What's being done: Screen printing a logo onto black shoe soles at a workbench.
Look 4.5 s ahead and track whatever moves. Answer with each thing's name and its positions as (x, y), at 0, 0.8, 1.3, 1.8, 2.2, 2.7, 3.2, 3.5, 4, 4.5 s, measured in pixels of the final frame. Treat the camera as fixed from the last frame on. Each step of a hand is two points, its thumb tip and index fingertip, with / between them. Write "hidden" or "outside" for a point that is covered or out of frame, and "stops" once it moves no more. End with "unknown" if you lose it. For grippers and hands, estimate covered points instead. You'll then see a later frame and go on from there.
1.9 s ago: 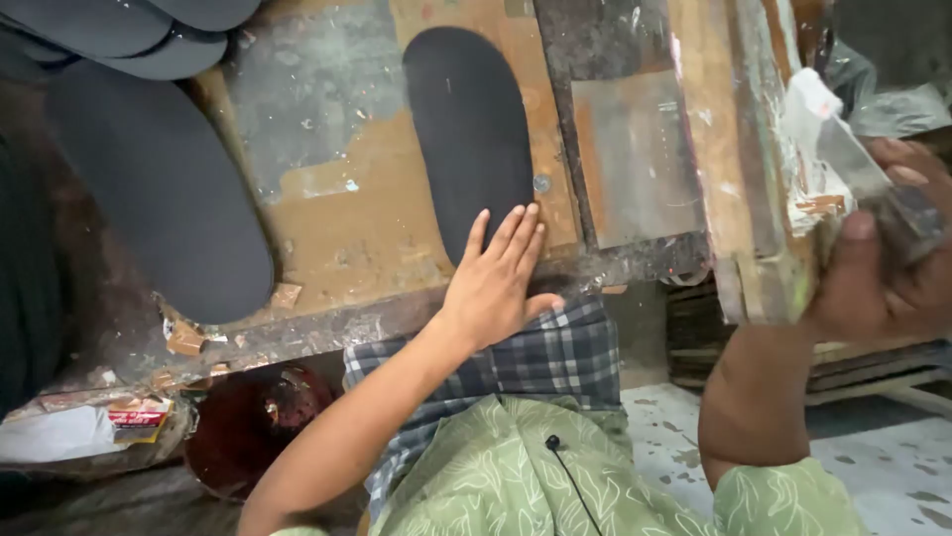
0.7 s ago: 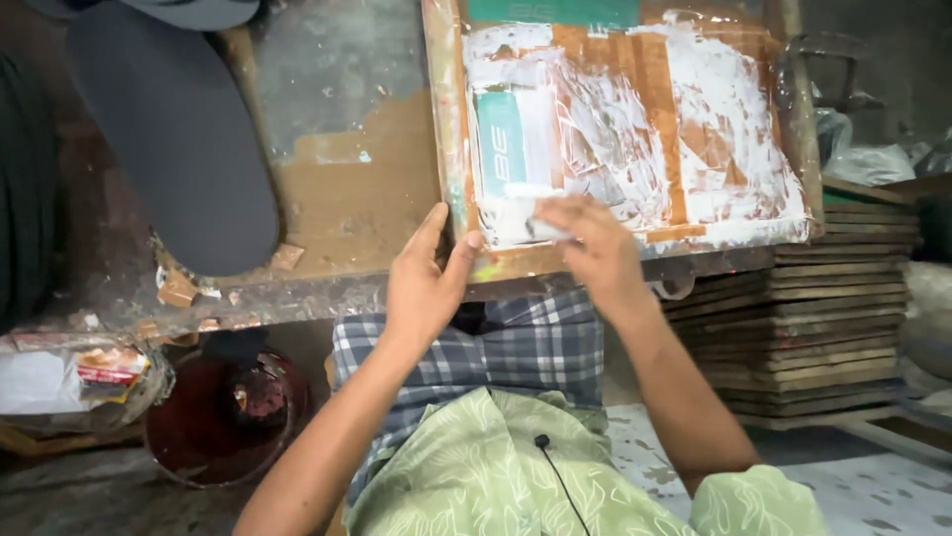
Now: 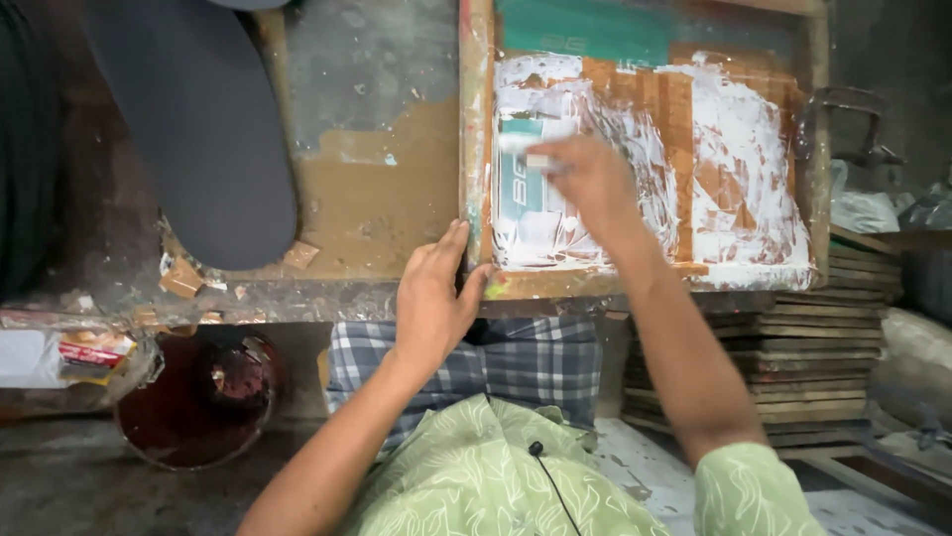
wooden screen printing frame: (643, 137) (793, 137) (803, 160) (813, 181) (820, 197) (798, 176) (827, 169) (736, 146) (652, 146) (650, 151)
ink-covered squeegee: (538, 156) (885, 233) (896, 238) (906, 243) (914, 246) (871, 231) (908, 235) (743, 242) (553, 250) (556, 159)
black shoe sole: hidden (522, 119) outside outside stops
black shoe sole: (196, 127) (196, 127) (196, 127) (362, 153) (530, 100) (538, 124) (535, 129) (540, 137) hidden hidden
left hand: (486, 271)/(461, 224) (491, 130)/(469, 120) outside (451, 274)/(441, 224) (599, 255)/(584, 176) (564, 247)/(572, 199) (552, 268)/(566, 232) (559, 279)/(563, 218) (492, 239)/(469, 206) (496, 258)/(476, 217)
right hand: (552, 177)/(534, 151) (883, 280)/(920, 252) unknown

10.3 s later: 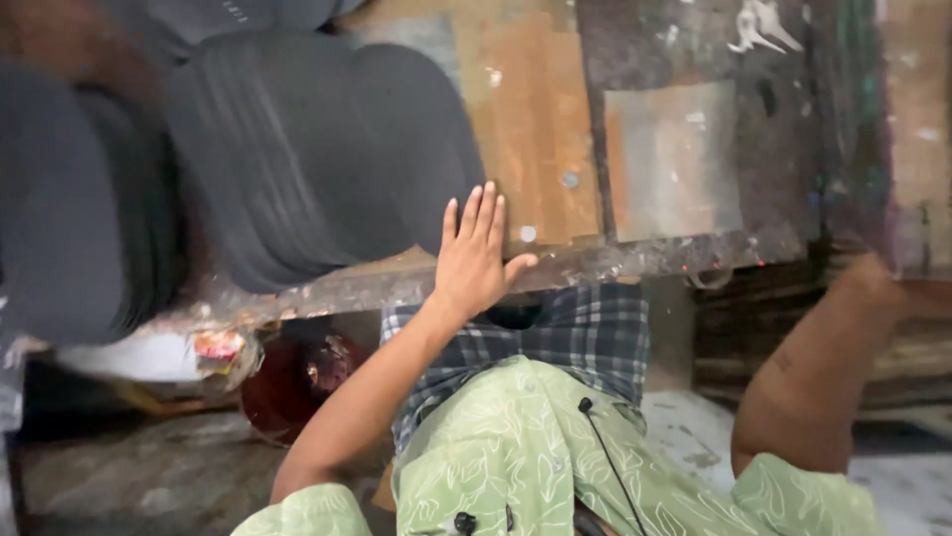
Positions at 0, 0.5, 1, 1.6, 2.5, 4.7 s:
wooden screen printing frame: hidden hidden (921, 163) (619, 137) (603, 141) (901, 132)
ink-covered squeegee: hidden hidden hidden (567, 123) (538, 224) hidden
black shoe sole: (409, 146) (522, 78) (530, 117) hidden hidden hidden
left hand: (534, 260)/(496, 197) (603, 194)/(579, 129) (590, 287)/(582, 219) (474, 213)/(459, 193) (473, 218)/(452, 196) unknown

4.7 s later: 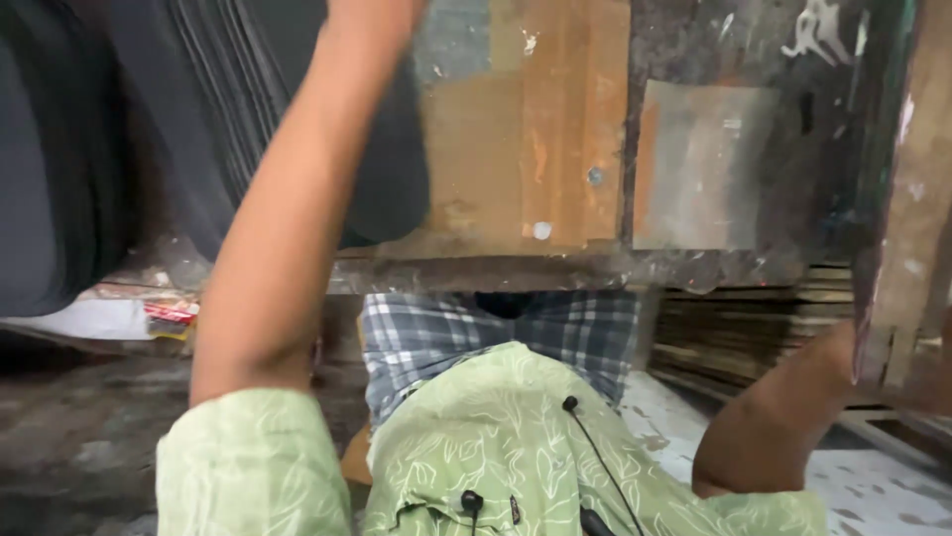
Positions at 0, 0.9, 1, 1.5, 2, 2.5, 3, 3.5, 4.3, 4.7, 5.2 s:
wooden screen printing frame: (907, 171) (852, 257) (845, 247) (661, 146) (657, 140) (686, 141) (820, 149) (831, 160) (850, 242) (765, 188) (658, 148)
ink-covered squeegee: hidden (924, 270) (919, 263) (572, 273) (535, 167) (629, 207) (908, 233) (888, 202) (949, 270) (784, 239) (549, 201)
black shoe sole: (372, 127) (537, 136) (532, 144) (524, 134) (514, 122) (501, 106) (534, 94) hidden hidden hidden hidden
black shoe sole: hidden (334, 129) (334, 129) (334, 129) (334, 129) (334, 129) (334, 129) (334, 129) (550, 126) (566, 133) hidden
right hand: (903, 308)/(919, 290) (927, 318)/(901, 283) (914, 313)/(888, 282) (586, 282)/(572, 256) (548, 198)/(533, 183) (648, 261)/(644, 230) (913, 291)/(951, 275) (883, 277)/(875, 257) (920, 313)/(918, 278) (793, 272)/(800, 245) (571, 228)/(558, 209)

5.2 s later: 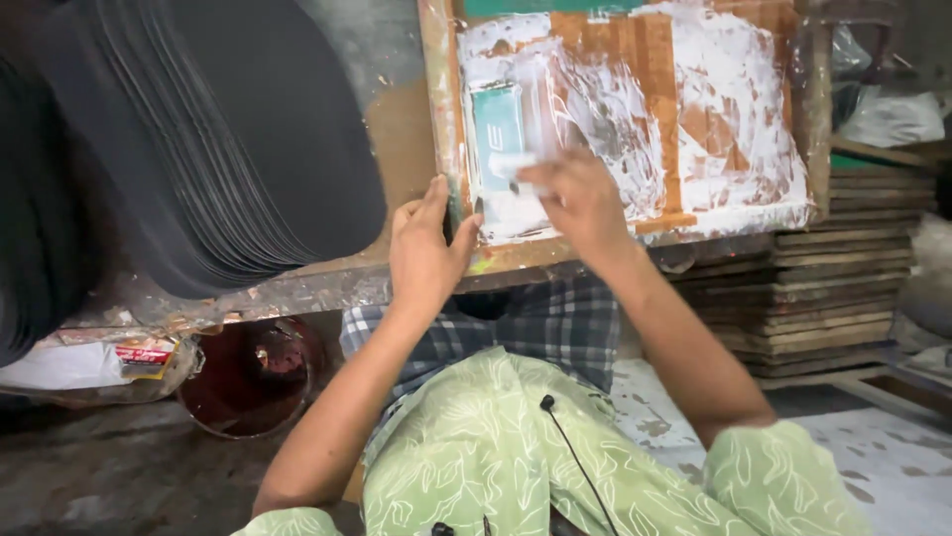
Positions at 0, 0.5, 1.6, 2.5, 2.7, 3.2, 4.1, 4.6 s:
wooden screen printing frame: (625, 104) (620, 101) hidden (812, 178) (813, 170) (644, 106) (631, 103) (791, 93)
ink-covered squeegee: (518, 171) (510, 239) hidden (902, 193) (898, 185) (574, 246) (545, 233) (887, 182)
black shoe sole: (283, 122) (283, 122) (283, 122) (508, 85) (518, 104) hidden hidden (489, 84)
right hand: (543, 197)/(527, 179) (532, 258)/(508, 230) unknown

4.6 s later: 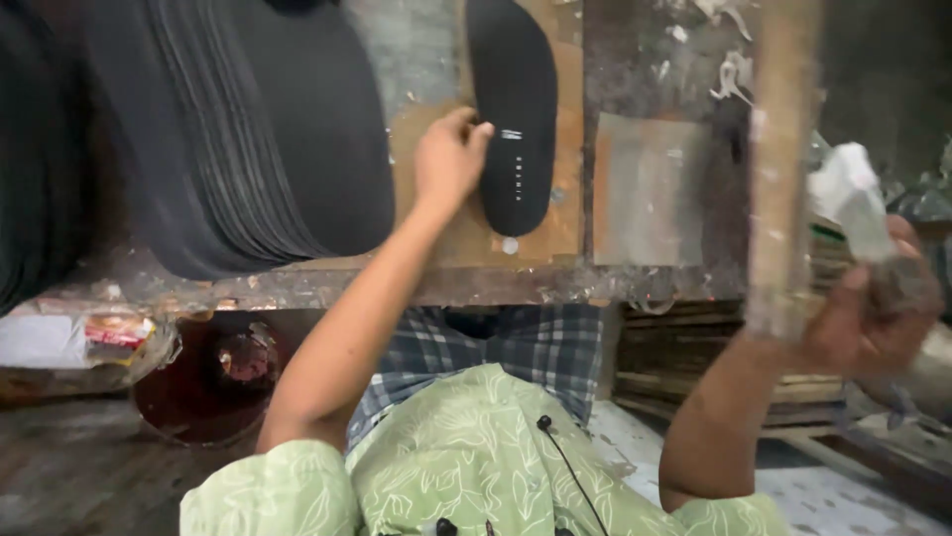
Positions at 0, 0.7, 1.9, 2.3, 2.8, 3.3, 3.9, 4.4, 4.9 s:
wooden screen printing frame: (785, 141) (789, 132) (808, 208) (719, 155) (638, 135) (639, 137) (751, 142) (836, 150) hidden
ink-covered squeegee: (866, 223) (855, 191) (882, 241) (719, 228) (552, 219) (528, 236) (825, 211) (894, 236) hidden
black shoe sole: (312, 127) (327, 127) (528, 111) (550, 108) hidden hidden (519, 106) hidden hidden
black shoe sole: hidden hidden (359, 108) (359, 108) (359, 108) (359, 108) (359, 108) (359, 108) (377, 118)
left hand: (482, 121)/(463, 110) (461, 241)/(411, 179) (588, 270)/(578, 191) (580, 258)/(574, 179) (500, 238)/(460, 191) (492, 242)/(462, 193) (486, 126)/(470, 124) outside (481, 236)/(450, 172)
right hand: (855, 261)/(894, 246) (862, 233)/(866, 206) (890, 286)/(935, 262) (736, 250)/(744, 222) (564, 237)/(552, 213) (540, 255)/(523, 233) (816, 261)/(850, 235) (904, 257)/(920, 237) unknown

